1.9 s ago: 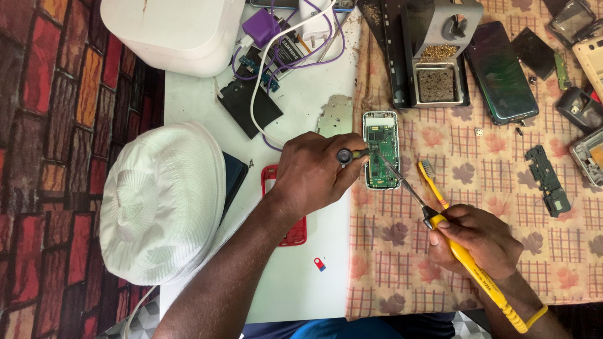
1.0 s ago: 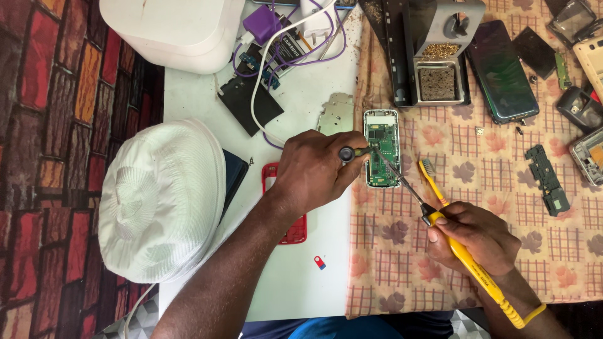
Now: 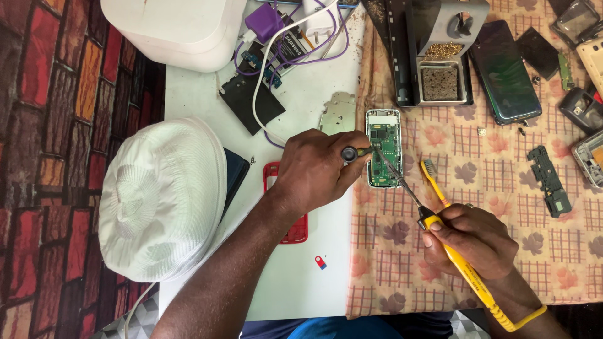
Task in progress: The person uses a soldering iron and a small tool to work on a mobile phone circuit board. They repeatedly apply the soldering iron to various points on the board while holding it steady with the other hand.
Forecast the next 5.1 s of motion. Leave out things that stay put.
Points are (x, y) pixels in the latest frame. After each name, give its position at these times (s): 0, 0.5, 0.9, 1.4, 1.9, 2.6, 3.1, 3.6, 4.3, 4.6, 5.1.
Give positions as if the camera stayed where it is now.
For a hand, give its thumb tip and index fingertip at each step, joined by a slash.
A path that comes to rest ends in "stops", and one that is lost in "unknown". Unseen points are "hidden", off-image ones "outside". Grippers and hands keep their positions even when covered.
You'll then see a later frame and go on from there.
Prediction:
yellow soldering iron: (447, 247) (445, 247) (467, 244) (463, 243) (456, 238) stops
right hand: (428, 222)/(439, 224) (426, 225)/(437, 225) (445, 222)/(458, 222) (444, 222)/(456, 220) (432, 219)/(448, 217) stops

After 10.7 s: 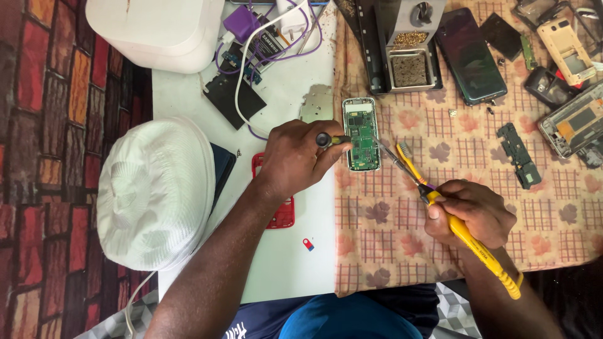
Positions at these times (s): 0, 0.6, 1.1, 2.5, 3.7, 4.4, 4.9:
yellow soldering iron: (453, 221) (448, 222) (438, 219) (438, 220) (444, 210) stops
right hand: (430, 198)/(446, 201) (427, 199)/(442, 204) (420, 199)/(432, 201) (418, 203)/(433, 203) (420, 195)/(442, 198) stops

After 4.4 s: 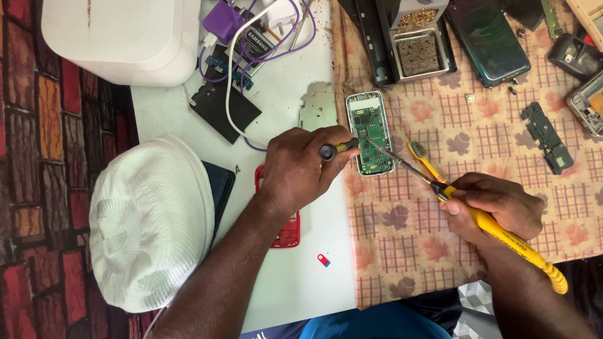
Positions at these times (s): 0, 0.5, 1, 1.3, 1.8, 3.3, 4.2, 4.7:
yellow soldering iron: (471, 211) (471, 210) (465, 218) (459, 222) (450, 229) (455, 224) (448, 231) (456, 230)
right hand: (443, 196)/(465, 196) (442, 195)/(467, 195) (437, 201)/(461, 202) (436, 205)/(452, 205) (424, 217)/(438, 206) (429, 207)/(446, 206) (426, 214)/(441, 214) (433, 212)/(447, 212)

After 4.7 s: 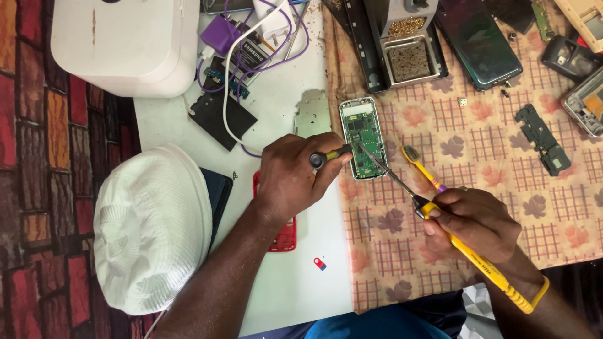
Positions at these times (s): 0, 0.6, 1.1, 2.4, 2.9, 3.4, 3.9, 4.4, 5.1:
right hand: (424, 215)/(438, 215) (427, 211)/(439, 213) (423, 211)/(439, 214) (419, 212)/(434, 215) (418, 217)/(425, 218) (426, 215)/(442, 217) (424, 211)/(438, 215) (422, 214)/(439, 218) (413, 215)/(419, 215)

